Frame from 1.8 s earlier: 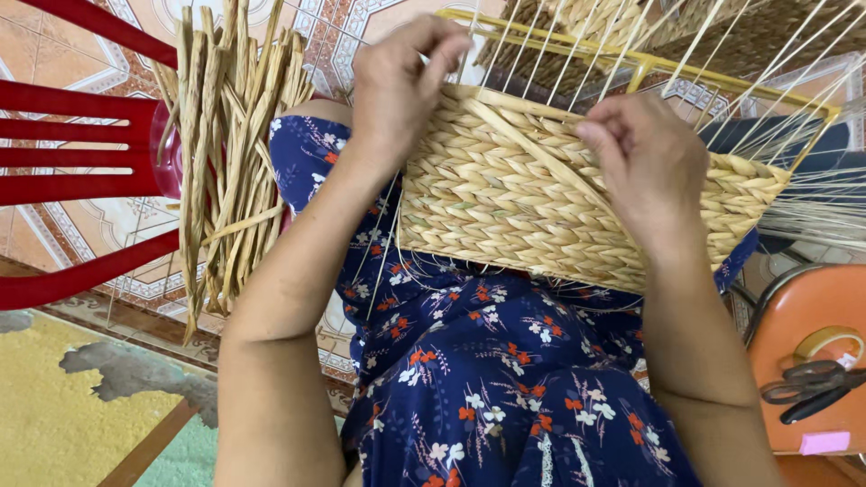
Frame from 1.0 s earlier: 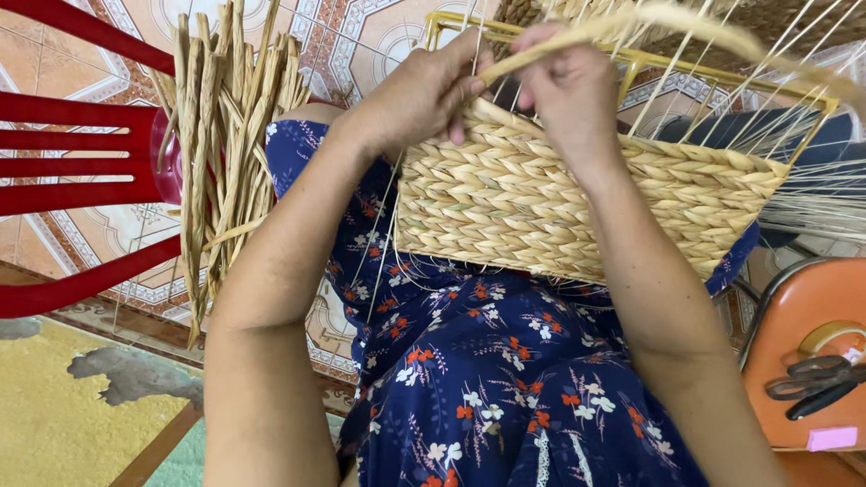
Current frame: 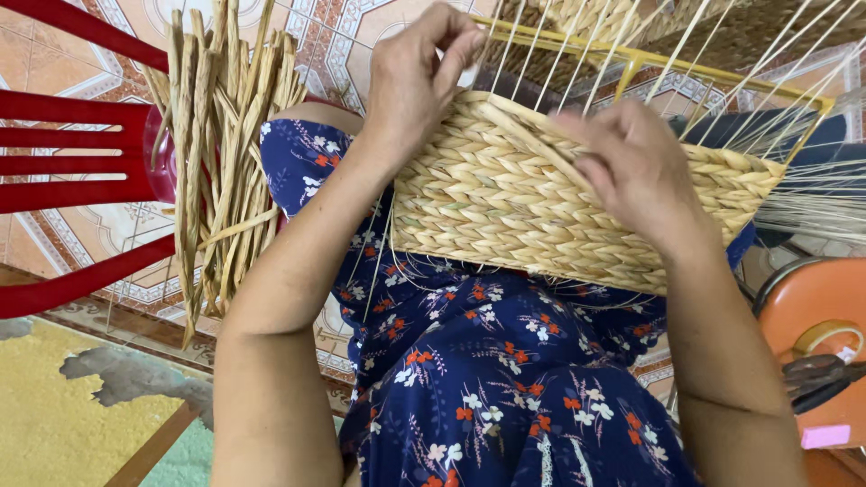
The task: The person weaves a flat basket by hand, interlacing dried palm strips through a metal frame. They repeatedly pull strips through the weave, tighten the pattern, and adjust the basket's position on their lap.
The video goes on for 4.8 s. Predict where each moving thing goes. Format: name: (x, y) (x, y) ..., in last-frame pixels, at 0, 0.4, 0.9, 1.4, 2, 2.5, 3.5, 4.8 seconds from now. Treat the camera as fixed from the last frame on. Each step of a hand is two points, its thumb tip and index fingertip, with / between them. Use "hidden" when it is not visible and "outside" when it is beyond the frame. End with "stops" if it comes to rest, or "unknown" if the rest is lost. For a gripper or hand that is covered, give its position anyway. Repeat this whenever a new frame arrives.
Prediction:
dried palm strip with bent tip: (548, 124) (589, 144) (536, 151) (536, 151) (577, 110) (544, 144) (596, 136) (626, 182)
short dried palm strip: (544, 149) (609, 91) (575, 109) (550, 122) (565, 132) (631, 79) (579, 160) (607, 98)
left hand: (485, 39)/(485, 36) (518, 97)/(511, 93) (515, 79)/(509, 72) (517, 70)/(516, 71) (540, 105)/(534, 94) (533, 99)/(522, 95) (546, 78)/(542, 93) (557, 90)/(553, 91)
right hand: (575, 152)/(559, 140) (595, 100)/(580, 81) (534, 98)/(530, 86) (572, 134)/(596, 135) (591, 118)/(594, 114) (554, 102)/(551, 87) (612, 141)/(623, 139) (610, 114)/(623, 96)

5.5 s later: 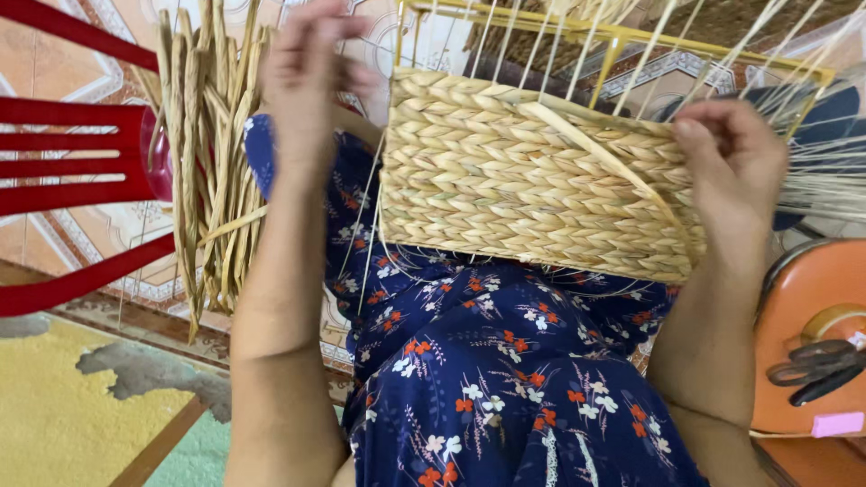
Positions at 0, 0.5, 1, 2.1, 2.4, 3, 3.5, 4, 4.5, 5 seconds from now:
woven basket on yellow metal frame: (568, 165) (550, 169) (550, 169) (569, 169) stops
dried palm strip with bent tip: (629, 176) (629, 176) (629, 176) (629, 176) (629, 176) (559, 138) (566, 142) (667, 59) (594, 107) (623, 135)
long dried palm strip: hidden (175, 148) (169, 170) (794, 253) (777, 237) (749, 152) (711, 210) (725, 239) (610, 208) (615, 223)
left hand: (335, 33)/(342, 14) (218, 122)/(212, 128) (156, 99)/(153, 103) (515, 110)/(518, 101) (532, 98)/(532, 86) (531, 118)/(520, 113) (544, 93)/(535, 82) (559, 102)/(550, 107) (559, 99)/(552, 106) (559, 75)/(560, 81)
right hand: (678, 130)/(679, 123) (691, 148)/(697, 145) (680, 158)/(677, 153) (748, 171)/(750, 163) (722, 158)/(736, 147) (554, 112)/(563, 99) (565, 140)/(581, 124) (603, 115)/(600, 110) (602, 110)/(598, 104) (633, 138)/(646, 133)

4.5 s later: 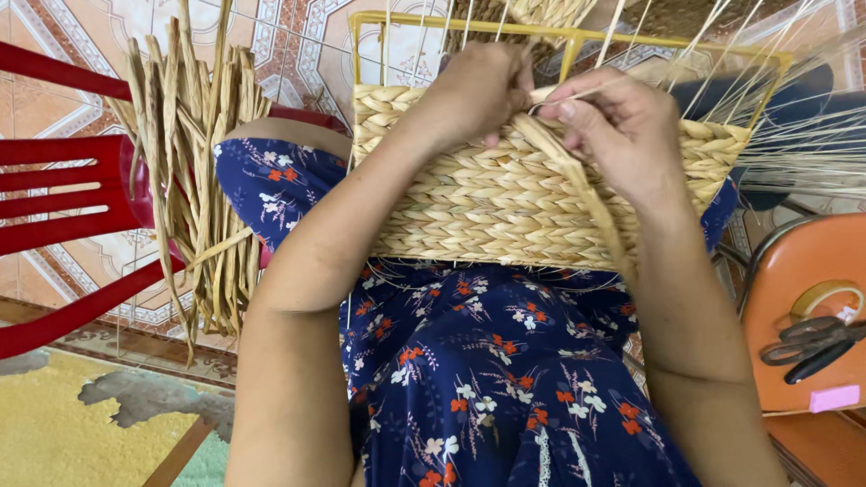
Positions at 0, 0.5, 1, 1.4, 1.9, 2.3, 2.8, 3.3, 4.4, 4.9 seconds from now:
dried palm strip with bent tip: (555, 97) (585, 123) (584, 125) (599, 180) stops
long dried palm strip: (589, 196) (594, 211) (740, 187) (701, 37) (712, 39) (554, 33) (536, 32) (497, 32) (564, 61) (603, 66)
left hand: (526, 90)/(520, 98) (521, 66)/(524, 72) (550, 113)/(557, 88) (559, 112)/(537, 115) (544, 86)/(533, 97) (552, 92)/(542, 101) (545, 94)/(549, 91) (540, 68)/(546, 68) (362, 61)/(367, 57) (360, 57)/(365, 55)
right hand: (568, 98)/(564, 92) (603, 123)/(617, 117) (571, 131)/(578, 109) (610, 96)/(605, 91) (575, 86)/(571, 74) (584, 82)/(576, 60) (585, 89)/(583, 81) (598, 87)/(602, 84) (660, 92)/(651, 92) (684, 109)/(674, 107)

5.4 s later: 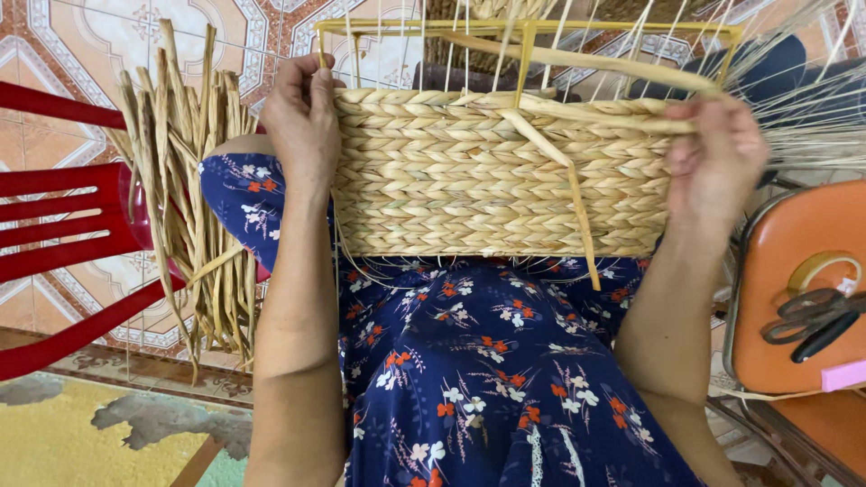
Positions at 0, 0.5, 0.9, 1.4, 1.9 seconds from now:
dried palm strip with bent tip: (570, 168) (570, 168) (566, 173) (662, 30) (648, 101)
long dried palm strip: (636, 70) (716, 142) (712, 152) (735, 195) (706, 261)
left hand: (320, 69)/(325, 63) (310, 71)/(311, 58) (484, 109)/(510, 82) (538, 95)/(529, 101) (528, 88)/(535, 87)
right hand: (686, 108)/(680, 106) (787, 146)/(784, 139) (576, 195)/(572, 180) (588, 114)/(581, 108) (568, 93)/(560, 92)

